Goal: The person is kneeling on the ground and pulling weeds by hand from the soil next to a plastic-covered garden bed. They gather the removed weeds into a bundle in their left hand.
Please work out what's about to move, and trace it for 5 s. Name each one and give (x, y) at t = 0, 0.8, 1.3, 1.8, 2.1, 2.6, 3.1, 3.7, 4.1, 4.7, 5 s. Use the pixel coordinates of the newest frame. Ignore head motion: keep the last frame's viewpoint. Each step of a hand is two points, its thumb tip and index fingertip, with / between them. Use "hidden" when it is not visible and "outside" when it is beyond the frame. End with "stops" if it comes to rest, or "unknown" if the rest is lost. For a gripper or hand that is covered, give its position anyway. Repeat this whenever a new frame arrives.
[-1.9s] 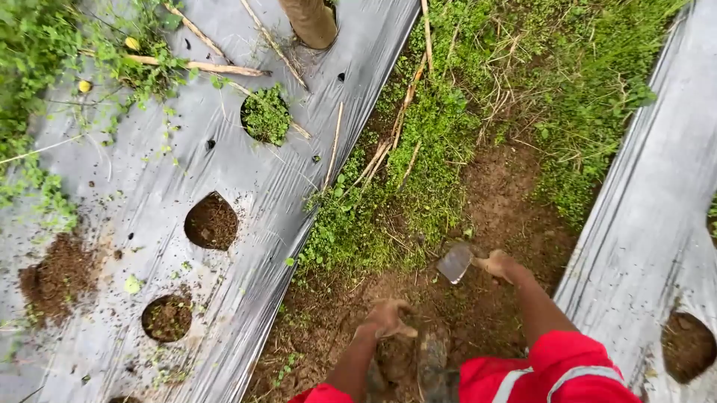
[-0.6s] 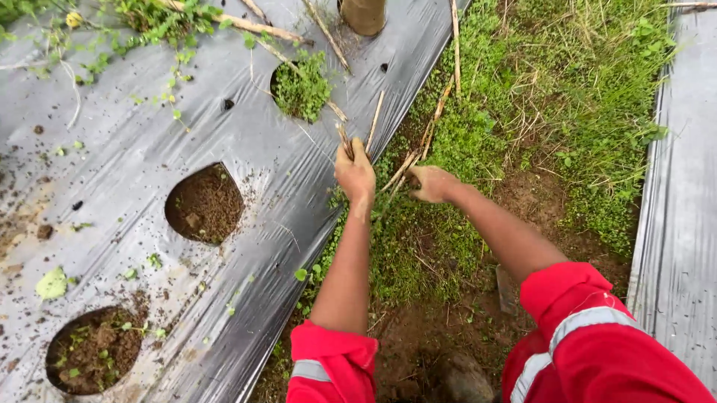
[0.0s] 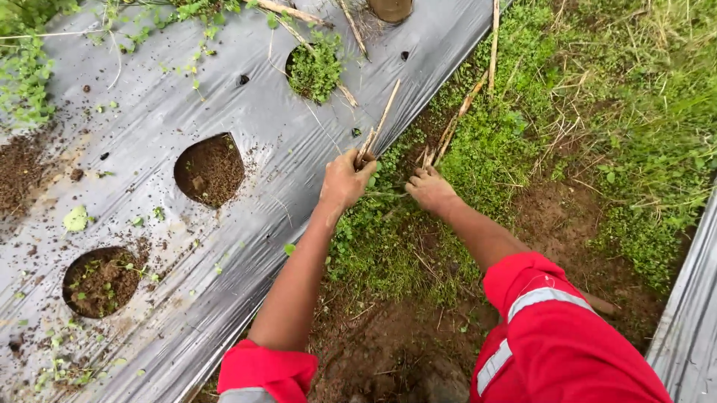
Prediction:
bundle of dry sticks: (361, 159) (365, 175) (310, 169) (312, 167) (311, 173) (338, 161) (338, 166) (294, 139) (312, 147) (315, 141) (302, 135)
slender weathered stick: (322, 67) (322, 67) (322, 67) (319, 57) (336, 105) (352, 124) hidden hidden hidden hidden hidden
long thick tan stick: (289, 11) (289, 11) (289, 11) (289, 11) (289, 11) (289, 11) (289, 11) (289, 11) (289, 11) outside outside
thin curved grey stick: (353, 27) (353, 27) (353, 27) (353, 27) (353, 27) (353, 27) (353, 27) (353, 27) (353, 27) outside outside
left hand: (382, 165)/(376, 165) (394, 174)/(367, 155) (315, 154)/(318, 160) (326, 155)/(323, 163) (319, 140)/(329, 155) (355, 158)/(355, 161) (366, 151)/(353, 154) (302, 112)/(301, 120) (307, 123)/(299, 130) (304, 114)/(296, 119) (296, 108)/(291, 120)
right hand: (419, 196)/(408, 188) (378, 157)/(358, 154) (346, 124)/(343, 99) (351, 108)/(352, 107) (350, 136)/(350, 134) (381, 206)/(384, 201) (364, 181)/(357, 176) (349, 84)/(370, 60) outside (284, 6)/outside (320, 21)/(319, 21)

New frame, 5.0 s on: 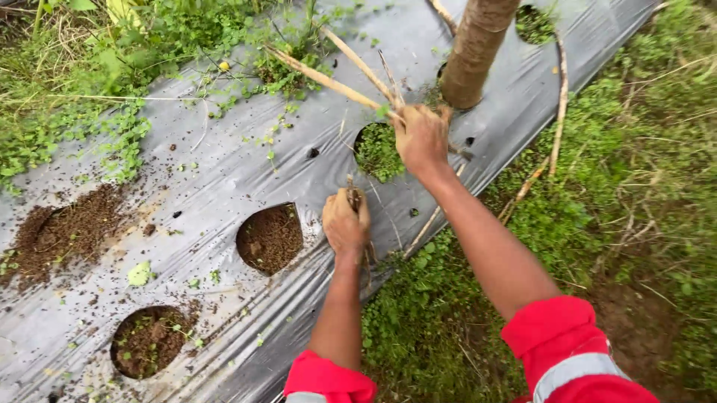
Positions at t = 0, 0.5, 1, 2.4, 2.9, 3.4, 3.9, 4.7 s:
bundle of dry sticks: (355, 207) (353, 244) (368, 257) (377, 284) (333, 286) (368, 285) (390, 288) (357, 272)
thin pale straight stick: (431, 218) (431, 218) (431, 218) (431, 218) (431, 218) (431, 218) (438, 216) (449, 213)
long thick tan stick: (330, 83) (324, 213) (336, 202) (409, 241) hidden hidden hidden hidden
long bent tan stick: (361, 67) (307, 166) (334, 161) (408, 213) hidden hidden hidden hidden
thin curved grey stick: (394, 87) (381, 232) (499, 384) (499, 384) (385, 315) (420, 363) (447, 381) hidden
left hand: (360, 194)/(354, 204) (369, 210)/(361, 203) (378, 225)/(370, 225) (425, 258)/(401, 264) (349, 248)/(322, 234) (405, 267)/(379, 259) (436, 258)/(394, 234) (369, 248)/(363, 240)
right hand: (396, 118)/(395, 116) (390, 301)/(390, 275) outside (440, 246)/(434, 231) (396, 273)/(399, 258) (420, 268)/(412, 257) (397, 246)/(405, 230) (433, 216)/(451, 209)

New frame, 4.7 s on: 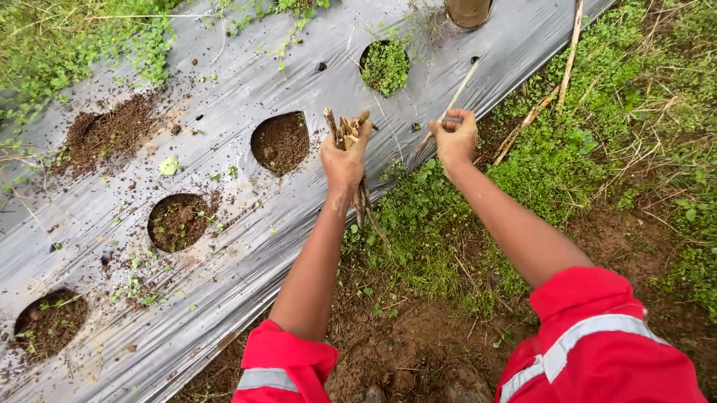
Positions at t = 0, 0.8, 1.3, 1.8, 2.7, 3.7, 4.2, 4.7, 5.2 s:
bundle of dry sticks: (354, 157) (379, 154) (308, 145) (273, 176) (364, 206) (324, 211) stops
thin pale straight stick: (445, 114) (389, 133) hidden hidden hidden hidden hidden hidden hidden
clump of green weeds: hidden hidden hidden hidden hidden (347, 240) (343, 237) (349, 270) (339, 246)
left hand: (365, 132)/(360, 128) (398, 115)/(396, 105) (303, 88)/(310, 89) (272, 139)/(259, 141) (393, 173)/(390, 185) (350, 181)/(343, 192) stops
right hand: (432, 122)/(449, 115) (410, 121)/(407, 112) (377, 192)/(373, 189) (280, 299)/(302, 279) (378, 189)/(378, 185) (369, 303)/(370, 295) (338, 243)/(348, 235) (359, 276)/(359, 270) (342, 253)/(346, 252)

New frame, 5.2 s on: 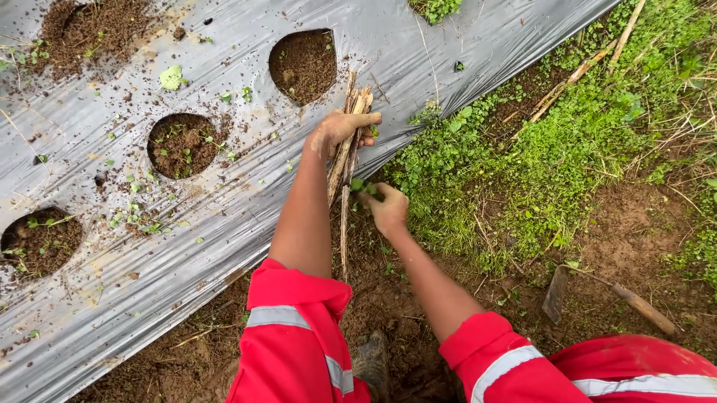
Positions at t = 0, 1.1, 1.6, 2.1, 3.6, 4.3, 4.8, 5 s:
bundle of dry sticks: (347, 146) (347, 146) (348, 146) (365, 142) (358, 139) (358, 141) (373, 144) (366, 142)
clump of green weeds: (362, 187) (453, 193) (390, 221) (412, 117) (377, 108) (376, 109) (394, 124) (383, 109)
left hand: (381, 118)/(370, 128) (384, 119)/(368, 131) (386, 117)/(368, 129) (404, 113)/(391, 122) (389, 99)/(353, 108) (387, 98)/(353, 109) (405, 106)/(382, 117) (411, 111)/(392, 104)
right hand: (360, 196)/(364, 195) (440, 198)/(448, 193) (394, 221)/(391, 213) (400, 129)/(403, 120) (381, 171)/(403, 149) (398, 256)/(395, 251) (408, 130)/(411, 124) (417, 127)/(423, 97)

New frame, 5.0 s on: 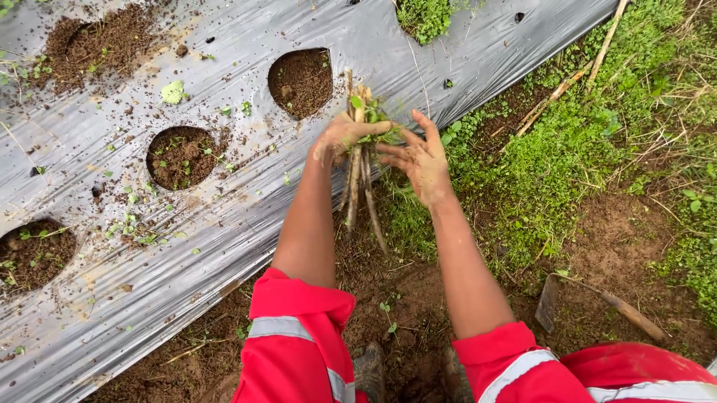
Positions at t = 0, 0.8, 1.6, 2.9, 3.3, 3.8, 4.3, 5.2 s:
bundle of dry sticks: (357, 154) (355, 150) (354, 151) (354, 151) (368, 149) (379, 146) (371, 149) (366, 152)
clump of green weeds: (374, 123) (373, 121) (374, 124) (375, 123) (394, 134) (398, 132) (393, 127) (386, 130)
left hand: (401, 126)/(382, 118) (389, 116)/(365, 126) (388, 119)/(365, 126) (384, 119)/(366, 124) (411, 121)/(394, 122) (412, 123)/(392, 126) (408, 117)/(391, 126) (396, 118)/(379, 124)
right hand: (407, 140)/(412, 112) (406, 207)/(412, 197) (394, 226)/(396, 220) (380, 243)/(375, 238) (412, 159)/(415, 149) (400, 213)/(416, 208) (390, 244)/(388, 238) (360, 214)/(358, 207)

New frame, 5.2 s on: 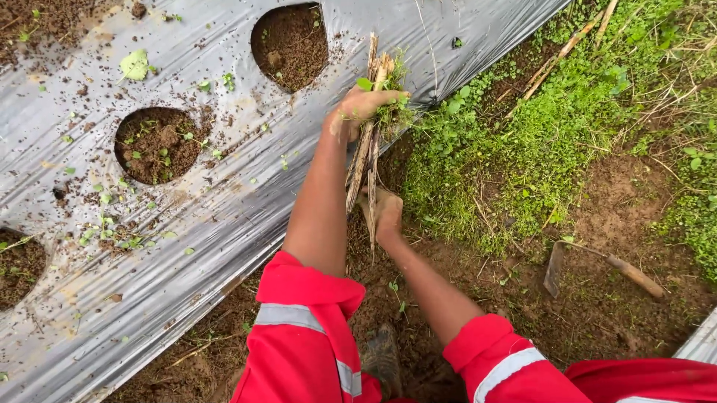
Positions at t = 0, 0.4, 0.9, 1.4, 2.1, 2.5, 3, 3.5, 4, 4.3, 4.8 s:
small hand hoe with wooden handle: (602, 256) (602, 256) (602, 256) (602, 256) (602, 256) (613, 265) (609, 268) (592, 287) (562, 333) stops
bundle of dry sticks: (369, 129) (366, 130) (375, 140) (408, 132) (540, 140) (471, 155) (451, 208) (459, 238) (474, 242) (457, 230) (467, 188)
clump of green weeds: (390, 103) (388, 104) (397, 122) (441, 109) (549, 155) (493, 157) (481, 181) (474, 232) (490, 229) (472, 205) (490, 174)
left hand: (403, 89)/(380, 96) (406, 92)/(380, 100) (415, 128)/(389, 118) (463, 125)/(432, 104) (573, 155)/(576, 113) (513, 161)/(492, 151) (488, 205)/(466, 189) (487, 236)/(471, 228) (498, 244)/(478, 235) (485, 219)/(471, 210) (514, 171)/(474, 157)
right hand: (365, 197)/(363, 190) (349, 216)/(359, 195) (425, 154)/(427, 152) (461, 134)/(471, 92) (584, 243)/(587, 230) (610, 278)/(617, 266) (578, 254)/(578, 249) (586, 293)/(579, 297) (540, 335)/(560, 348) (595, 268)/(610, 269) (484, 249)/(509, 237)

